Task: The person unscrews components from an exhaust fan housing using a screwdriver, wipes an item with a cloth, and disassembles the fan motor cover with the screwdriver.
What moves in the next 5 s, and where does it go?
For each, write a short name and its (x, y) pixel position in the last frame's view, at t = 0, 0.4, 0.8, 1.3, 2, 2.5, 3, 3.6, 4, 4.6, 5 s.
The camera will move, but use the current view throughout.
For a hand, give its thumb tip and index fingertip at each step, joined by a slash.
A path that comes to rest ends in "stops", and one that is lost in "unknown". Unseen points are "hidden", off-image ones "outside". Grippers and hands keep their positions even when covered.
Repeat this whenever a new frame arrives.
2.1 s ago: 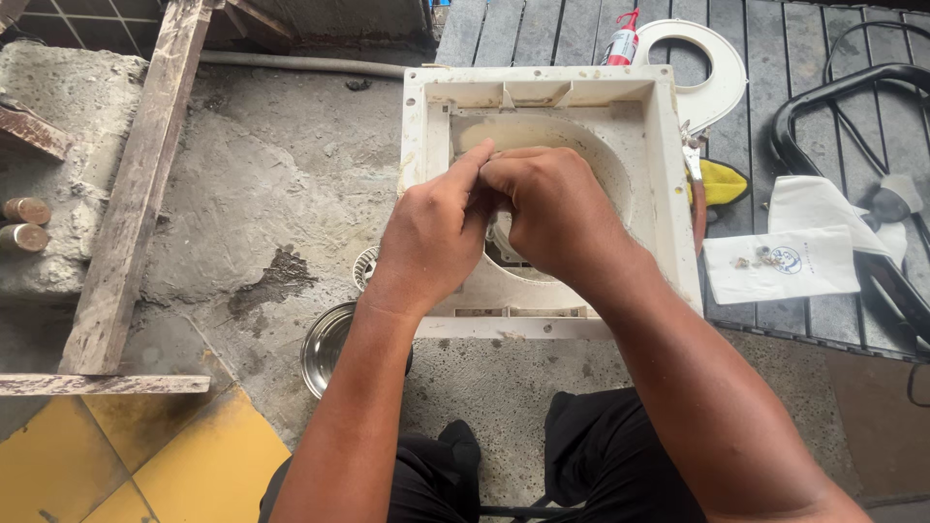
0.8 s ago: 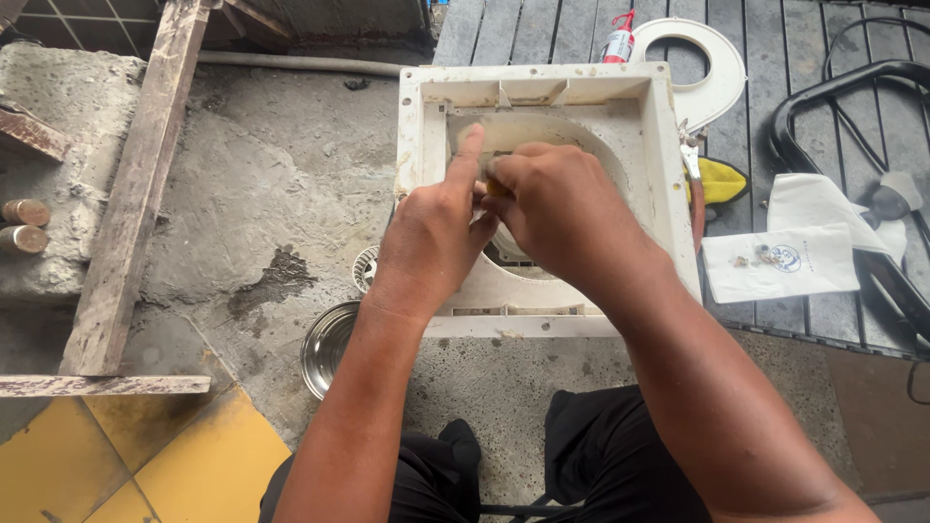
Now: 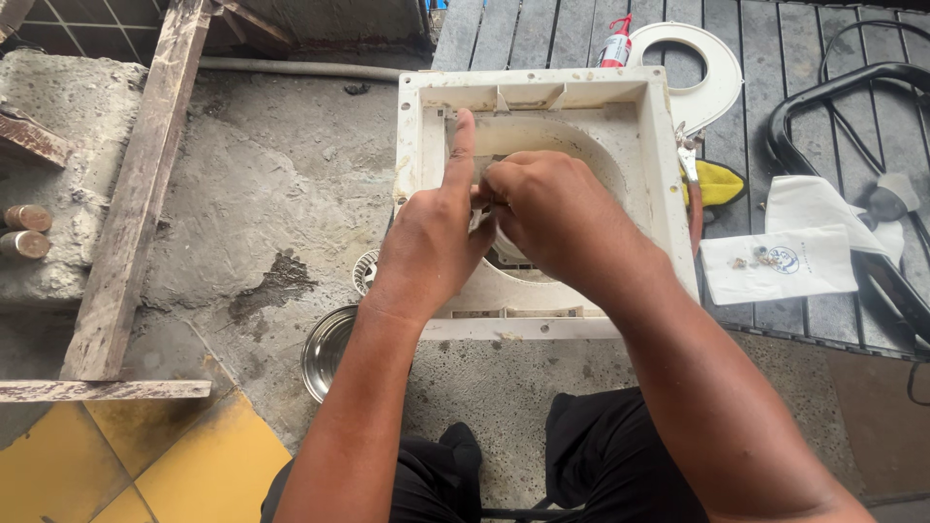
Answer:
screwdriver with yellow and black handle: (487, 200) (495, 195) (497, 206) (492, 194) (491, 195) (490, 197) (498, 195) (488, 204) (501, 198) (521, 189) (525, 185)
left hand: (495, 222)/(454, 110) (490, 220)/(458, 126) (495, 231)/(448, 111) (493, 230)/(446, 108) (504, 219)/(448, 107) (481, 218)/(439, 111) (491, 222)/(439, 102) (483, 219)/(439, 102) (495, 226)/(493, 187) (472, 242)/(490, 211) (470, 241)/(495, 207)
right hand: (494, 207)/(495, 203) (482, 204)/(499, 182) (492, 224)/(477, 205) (480, 207)/(489, 179) (498, 202)/(480, 169) (476, 206)/(483, 178) (490, 212)/(475, 169) (491, 224)/(474, 183) (512, 216)/(493, 199) (522, 206)/(519, 173) (517, 201)/(524, 170)

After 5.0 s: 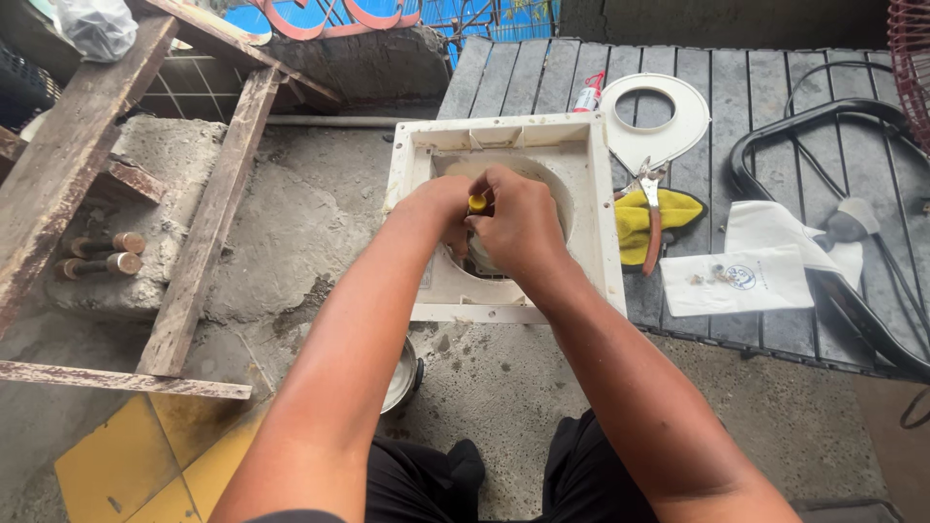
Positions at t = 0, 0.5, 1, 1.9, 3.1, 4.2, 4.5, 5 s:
screwdriver with yellow and black handle: (477, 205) (475, 207) (480, 204) (754, 151) (807, 228) (448, 182) stops
left hand: (452, 256)/(477, 229) (451, 255)/(481, 226) (451, 256)/(474, 228) (582, 180)/(590, 171) (712, 235)/(712, 241) (424, 196)/(435, 140) (434, 194)/(439, 147) (434, 198)/(443, 154)
right hand: (471, 217)/(475, 193) (479, 220)/(470, 194) (474, 213)/(473, 189) (761, 137)/(781, 115) (828, 193)/(828, 203) (445, 193)/(448, 180) stops

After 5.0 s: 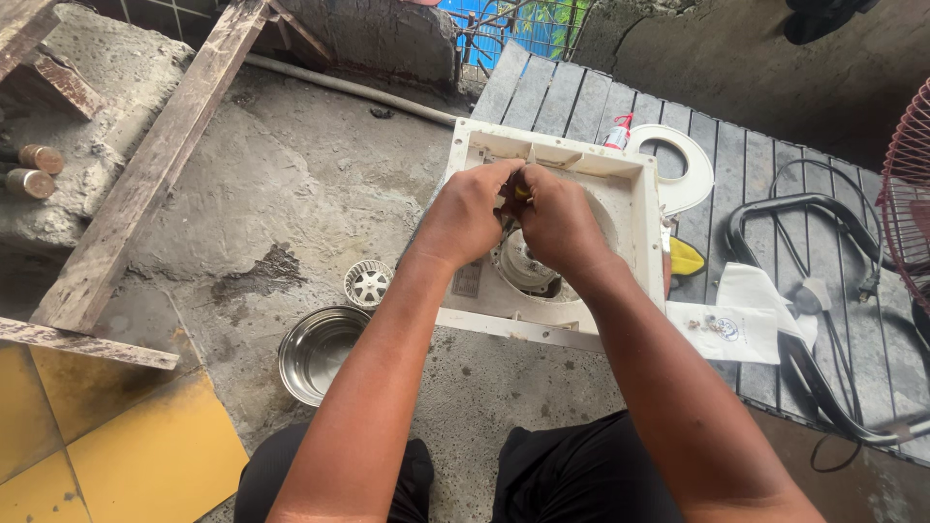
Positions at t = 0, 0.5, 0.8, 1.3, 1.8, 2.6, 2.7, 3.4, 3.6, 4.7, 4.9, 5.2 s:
left hand: (503, 205)/(526, 164) (499, 207)/(524, 163) (494, 208)/(515, 148) (506, 209)/(521, 150) (525, 204)/(532, 179) (519, 212)/(512, 191) (520, 211)/(524, 178) (517, 208)/(530, 185) (523, 209)/(533, 187) (529, 207)/(507, 199) (525, 206)/(529, 184) (529, 203)/(518, 189)
right hand: (515, 200)/(511, 186) (510, 201)/(517, 183) (497, 209)/(521, 205) (506, 212)/(509, 202) (514, 212)/(511, 205) (509, 212)/(520, 179) (517, 211)/(522, 179) (514, 216)/(529, 138) (504, 231)/(532, 140) (519, 217)/(515, 146) (520, 213)/(530, 127) (504, 231)/(539, 141)

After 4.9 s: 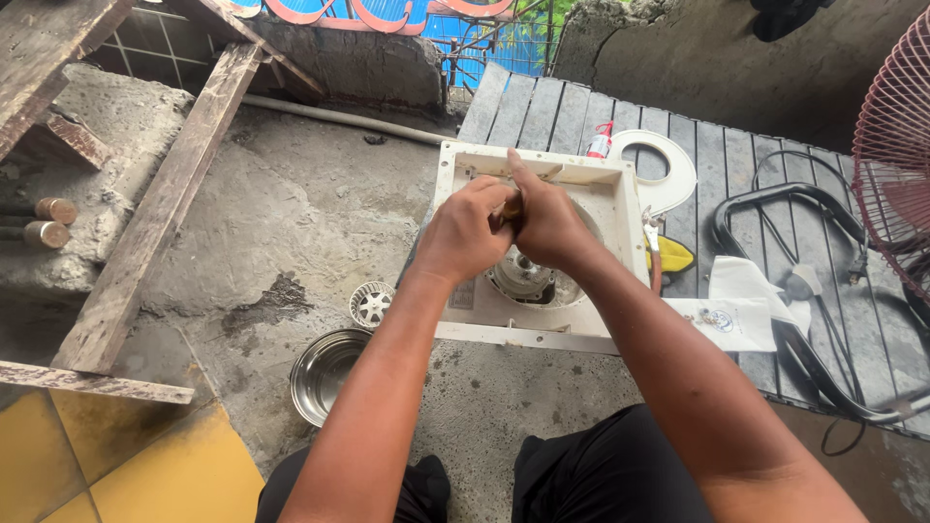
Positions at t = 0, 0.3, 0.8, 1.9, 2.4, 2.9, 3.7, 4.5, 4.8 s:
screwdriver with yellow and black handle: (509, 209) (506, 207) (506, 207) (497, 212) (510, 206) (510, 209) (529, 207) (525, 211) (558, 197)
left hand: (509, 218)/(511, 197) (512, 215)/(501, 202) (512, 217)/(510, 203) (514, 210)/(510, 189) (507, 212)/(508, 194) (519, 216)/(493, 211) (491, 250)/(503, 216) (492, 226)/(516, 201) (495, 221)/(507, 217)
right hand: (507, 225)/(508, 144) (493, 242)/(518, 156) (500, 236)/(512, 151) (508, 225)/(509, 142) (508, 218)/(505, 145) (499, 236)/(512, 158) (520, 222)/(532, 172) (522, 227)/(526, 171) (553, 216)/(566, 156)

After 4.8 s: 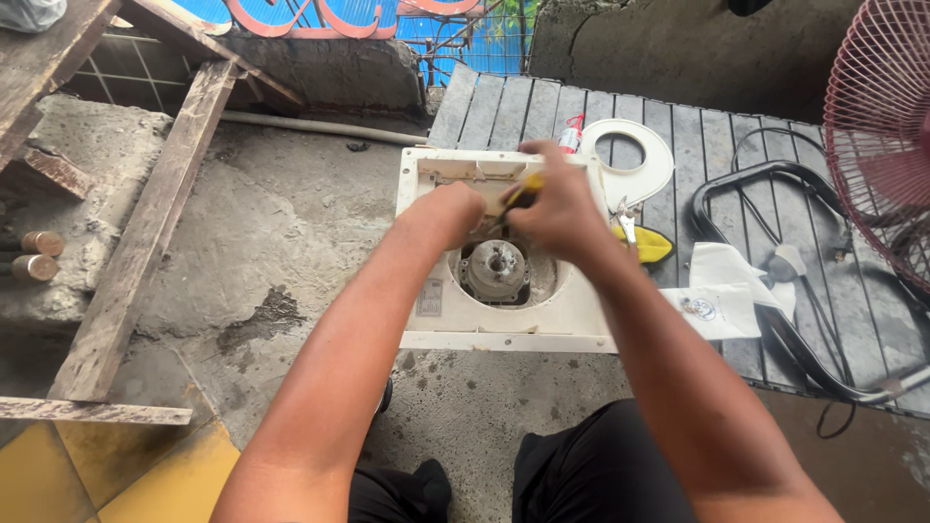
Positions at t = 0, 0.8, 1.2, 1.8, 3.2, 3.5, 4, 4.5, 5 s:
screwdriver with yellow and black handle: (517, 199) (579, 211) (576, 208) (580, 204) (601, 212) (602, 208) (468, 186) (458, 189) (455, 191)
round metal fan motor: (497, 269) (506, 263) (490, 251) (495, 239) (499, 258) (487, 259) (492, 265) stops
left hand: (463, 225)/(476, 220) (503, 289)/(518, 242) (494, 272)/(502, 226) (504, 249)/(495, 194) (427, 203)/(418, 163) (412, 237)/(408, 233) (416, 203)/(424, 169) (431, 185)/(432, 182) (431, 185)/(431, 172)
right hand: (512, 218)/(522, 156) (568, 225)/(597, 174) (563, 226)/(593, 173) (565, 220)/(596, 169) (593, 204)/(603, 185) (596, 206)/(602, 191) (457, 204)/(458, 187) (463, 218)/(460, 201) (459, 217)/(455, 201)

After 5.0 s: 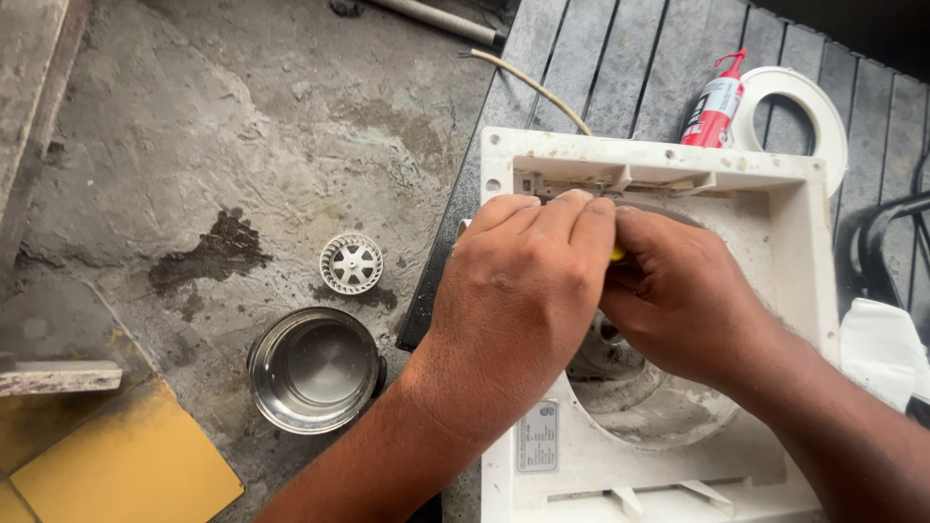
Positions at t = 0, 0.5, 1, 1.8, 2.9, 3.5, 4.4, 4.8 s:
screwdriver with yellow and black handle: (615, 254) (601, 264) (618, 254) (622, 252) outside outside (685, 324) (676, 328)
left hand: (585, 253)/(593, 226) (581, 254)/(600, 203) (581, 259)/(599, 209) (587, 259)/(610, 207) (561, 279)/(553, 280) (547, 320)/(532, 315) (532, 294)/(528, 285) (534, 306)/(516, 281)
right hand: (589, 279)/(588, 249) (577, 289)/(571, 249) (586, 284)/(595, 252) (590, 285)/(603, 258) outside outside (623, 364)/(651, 342) (642, 354)/(644, 358)

